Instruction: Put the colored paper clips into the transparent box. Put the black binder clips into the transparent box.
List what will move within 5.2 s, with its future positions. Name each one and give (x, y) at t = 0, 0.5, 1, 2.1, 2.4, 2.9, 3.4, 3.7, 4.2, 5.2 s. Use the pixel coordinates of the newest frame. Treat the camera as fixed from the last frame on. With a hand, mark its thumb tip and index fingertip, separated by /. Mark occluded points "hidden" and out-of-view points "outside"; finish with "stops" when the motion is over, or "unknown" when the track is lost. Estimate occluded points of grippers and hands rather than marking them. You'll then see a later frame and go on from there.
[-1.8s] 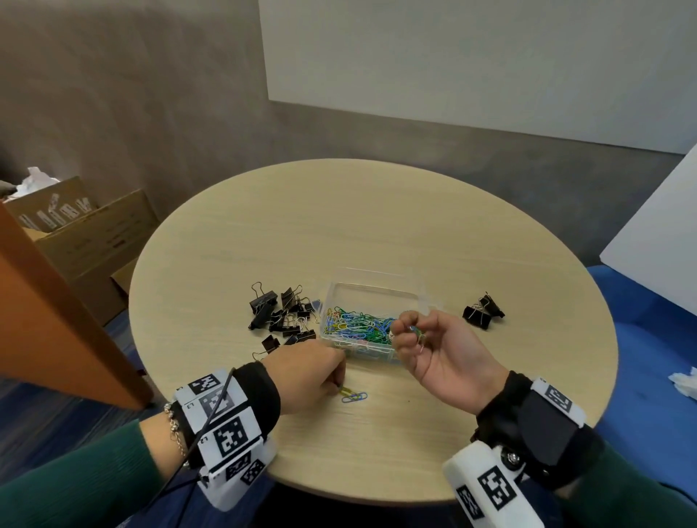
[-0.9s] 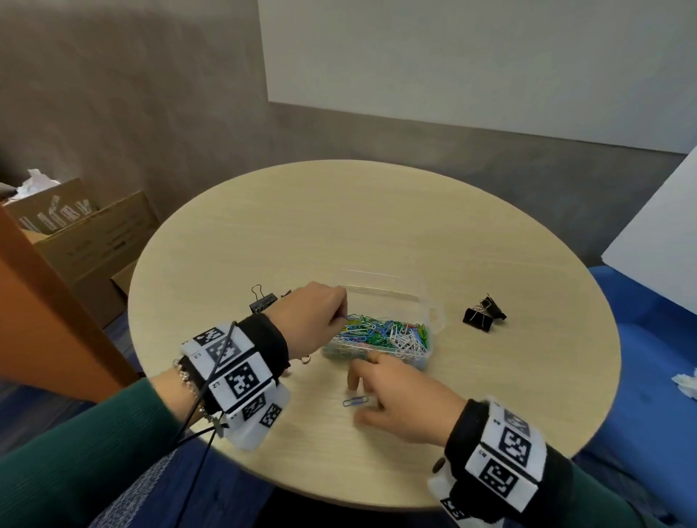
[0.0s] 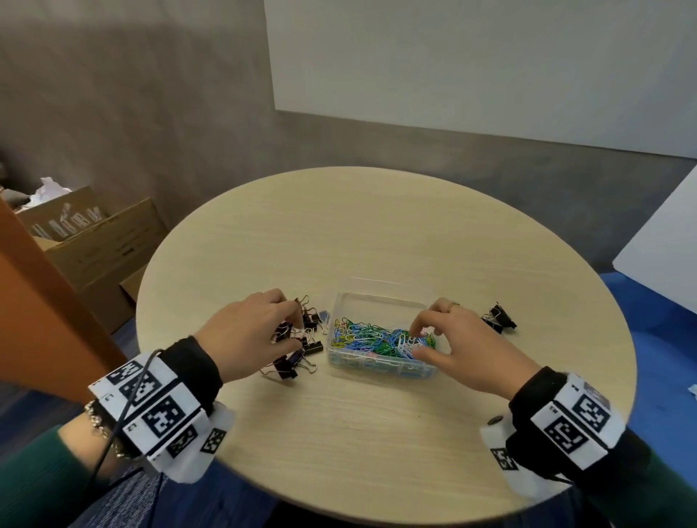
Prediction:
transparent plastic box: (383, 332) (393, 351) (401, 374) (402, 371) stops
black binder clip: (491, 324) (491, 324) (491, 324) (487, 339) (477, 323) (409, 335) (413, 348) (413, 348) (426, 347) (426, 347)
black binder clip: (503, 317) (503, 317) (503, 317) (493, 326) (491, 328) (424, 330) (426, 334) (423, 311) (414, 330) (427, 339)
left hand: (305, 340)/(307, 323) (359, 368)/(367, 358) (369, 401)/(372, 363) (376, 398)/(384, 357) (377, 398)/(384, 357) (405, 360)/(394, 319) (406, 351)/(400, 343) (408, 356)/(408, 343) (413, 358)/(418, 348) (416, 358)/(413, 343)
right hand: (407, 350)/(406, 338) (436, 379)/(428, 382) (489, 318)/(474, 306) (485, 327)/(484, 324) (487, 316)/(489, 316) (413, 321)/(415, 321) (428, 319)/(416, 321) (426, 299)/(422, 294) (416, 318)/(421, 323) (439, 317)/(426, 312)

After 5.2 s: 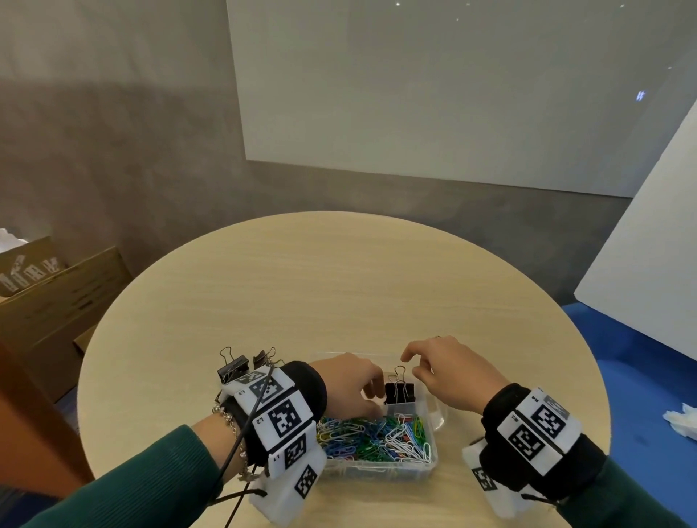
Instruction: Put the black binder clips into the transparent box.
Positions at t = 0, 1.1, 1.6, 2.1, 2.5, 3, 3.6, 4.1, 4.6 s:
black binder clip: (258, 367) (258, 367) (265, 371) (275, 335) (361, 374) (400, 374) (392, 374) stops
black binder clip: (232, 368) (232, 368) (232, 368) (232, 368) (232, 368) (232, 368) (232, 368) (232, 367) (236, 348)
black binder clip: (228, 389) (228, 389) (228, 389) (228, 389) (228, 389) (228, 389) (228, 389) (228, 389) (223, 371)
left hand: (389, 410)/(386, 392) (278, 360)/(281, 351) (276, 356)/(281, 356) (286, 323)/(281, 321) (375, 356)/(364, 354) (391, 367)/(394, 368) (293, 342)/(309, 339) (246, 381)/(254, 350) (242, 352)/(236, 350)
right hand: (411, 363)/(398, 358) (409, 364)/(397, 346) (410, 364)/(398, 346) (409, 365)/(398, 347) (409, 366)/(398, 349) (411, 366)/(400, 351) (407, 359)/(405, 337) (409, 383)/(403, 362) (410, 386)/(403, 367)

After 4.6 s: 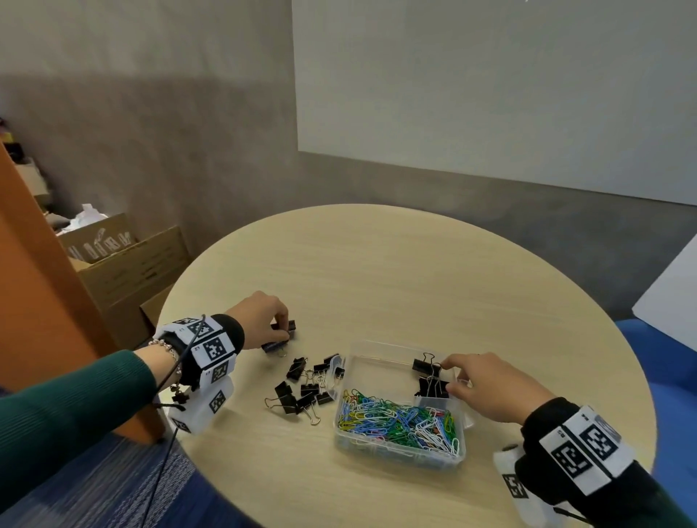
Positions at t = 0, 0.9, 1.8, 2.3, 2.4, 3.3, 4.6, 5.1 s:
black binder clip: (284, 327) (365, 307) (423, 375) (420, 366) (418, 366) (381, 359) (405, 381) (405, 381)
black binder clip: (273, 345) (348, 329) (396, 388) (395, 385) (397, 388) (406, 389) stops
left hand: (288, 331)/(283, 329) (350, 316)/(354, 315) (397, 375)/(409, 373) (380, 360)/(385, 364) (381, 370)/(385, 374) (399, 347)/(385, 339) (312, 381)/(319, 360) (298, 367)/(302, 368)
right hand: (443, 381)/(437, 362) (440, 364)/(433, 335) (412, 388)/(421, 366) (421, 361)/(424, 357) (420, 360)/(423, 357) (418, 362)/(411, 361) (451, 368)/(442, 356) (448, 368)/(440, 356)

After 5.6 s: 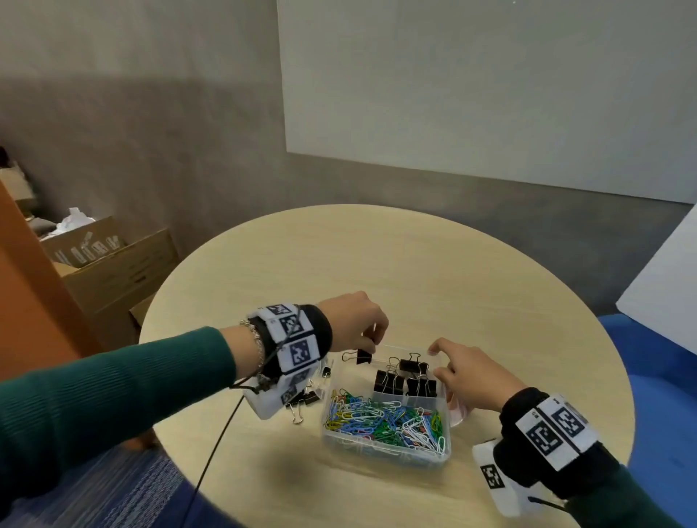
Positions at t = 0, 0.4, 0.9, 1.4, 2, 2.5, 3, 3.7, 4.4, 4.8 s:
black binder clip: (363, 355) (401, 358) stops
black binder clip: (294, 392) (294, 392) (294, 392) (294, 392) (295, 394) (291, 392) (345, 333) (349, 370) stops
black binder clip: hidden hidden hidden hidden hidden hidden (280, 366) (284, 360) (360, 351) (366, 380)
left hand: (378, 345)/(376, 341) (389, 358)/(402, 346) (371, 340)/(394, 327) (302, 392)/(298, 372) (296, 403)/(304, 386) (291, 403)/(304, 392) (347, 343)/(358, 331) (286, 374)/(301, 341) (359, 359)/(373, 347) (321, 322)/(340, 317)

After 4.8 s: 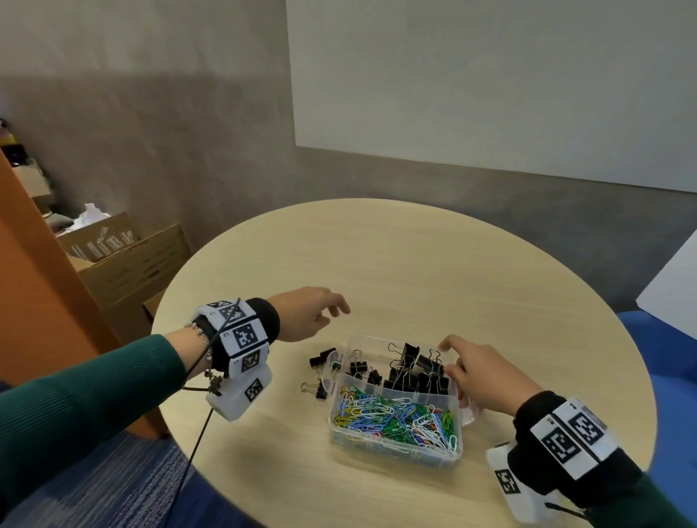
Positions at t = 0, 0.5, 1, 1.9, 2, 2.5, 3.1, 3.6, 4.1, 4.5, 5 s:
transparent plastic box: (396, 403) (396, 403) (396, 403) (396, 403) (396, 403) (412, 401) stops
black binder clip: (317, 361) (324, 355) (318, 346) (393, 356) stops
black binder clip: (321, 392) (321, 392) (321, 392) (321, 392) (321, 392) (327, 388) (340, 405) (340, 405) (340, 405) (340, 405) (338, 387)
black binder clip: (328, 354) (328, 354) (328, 354) (328, 354) (328, 354) (335, 360) (334, 365) (359, 321) (381, 356) stops
black binder clip: hidden hidden hidden hidden hidden hidden hidden (322, 350) (322, 350) (331, 359) (334, 370)
left hand: (330, 318)/(349, 312) (329, 365)/(342, 351) (321, 357)/(324, 352) (351, 322)/(360, 308) (330, 349)/(346, 325) (330, 399)/(350, 359) (337, 369)/(339, 360) (365, 325)/(369, 321) (332, 351)/(336, 331) (336, 421)/(338, 359) (340, 378)/(345, 362)
right hand: (444, 362)/(435, 348) (443, 361)/(435, 349) (443, 361)/(435, 349) (443, 361)/(435, 349) (444, 361)/(436, 349) (458, 360)/(447, 346) stops

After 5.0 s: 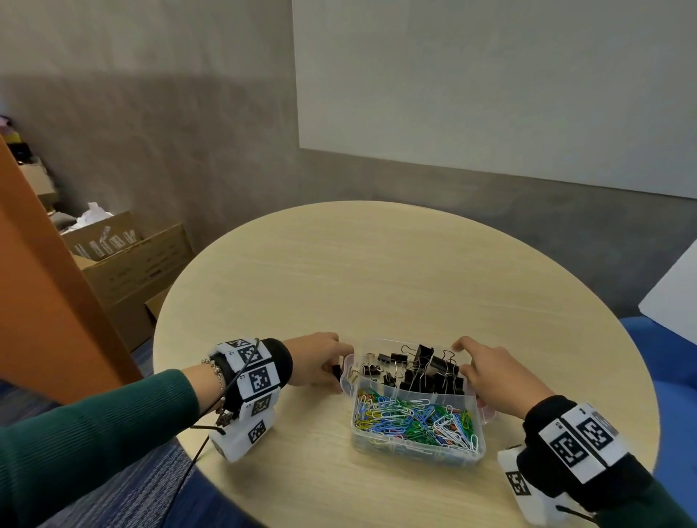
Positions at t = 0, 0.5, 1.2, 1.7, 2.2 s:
black binder clip: (340, 389) (338, 373) (339, 338) (393, 364) hidden
black binder clip: (337, 371) (338, 368) (340, 336) (391, 362) hidden
left hand: (343, 380)/(348, 364) (353, 395)/(354, 362) (348, 326)/(353, 333) (387, 366)/(407, 359) (358, 357)/(368, 344)
right hand: (460, 362)/(449, 346) (461, 362)/(450, 346) (459, 361)/(451, 347) (457, 360)/(448, 347) (436, 359)/(427, 344)

